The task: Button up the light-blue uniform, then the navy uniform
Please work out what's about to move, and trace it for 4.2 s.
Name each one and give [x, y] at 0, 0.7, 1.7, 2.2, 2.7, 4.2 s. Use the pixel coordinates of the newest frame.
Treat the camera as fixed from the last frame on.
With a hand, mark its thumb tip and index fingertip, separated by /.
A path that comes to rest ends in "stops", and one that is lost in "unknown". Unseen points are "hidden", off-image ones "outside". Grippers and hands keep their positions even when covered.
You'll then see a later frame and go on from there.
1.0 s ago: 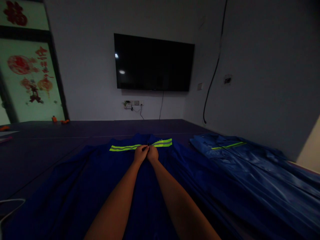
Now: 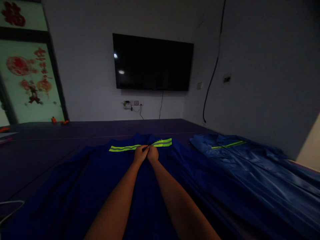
left hand: [148, 148]/[150, 146] [144, 150]/[145, 153] [142, 163]/[143, 157] [143, 163]/[143, 161] stops
right hand: [149, 149]/[147, 150] [148, 148]/[147, 150] [146, 164]/[144, 164] [147, 163]/[145, 164] stops

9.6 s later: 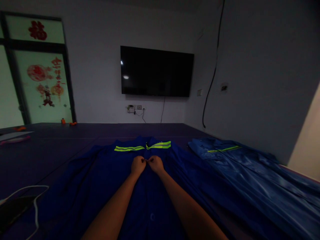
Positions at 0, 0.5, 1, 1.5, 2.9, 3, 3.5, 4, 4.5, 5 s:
right hand: [148, 161]/[147, 162] [148, 161]/[147, 163] [148, 161]/[148, 163] [150, 162]/[148, 163] [150, 160]/[147, 154] [150, 160]/[146, 154] [150, 163]/[144, 158] [150, 162]/[147, 161] stops

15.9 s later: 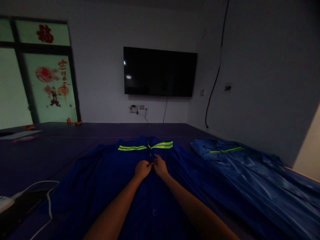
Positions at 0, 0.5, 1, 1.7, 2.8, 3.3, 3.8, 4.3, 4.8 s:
left hand: [152, 163]/[149, 170] [150, 177]/[149, 182] [150, 177]/[150, 181] [149, 178]/[151, 181] [149, 177]/[151, 181] [150, 176]/[151, 180] [150, 177]/[151, 182] stops
right hand: [156, 163]/[153, 155] [153, 179]/[150, 175] [153, 181]/[152, 180] stops

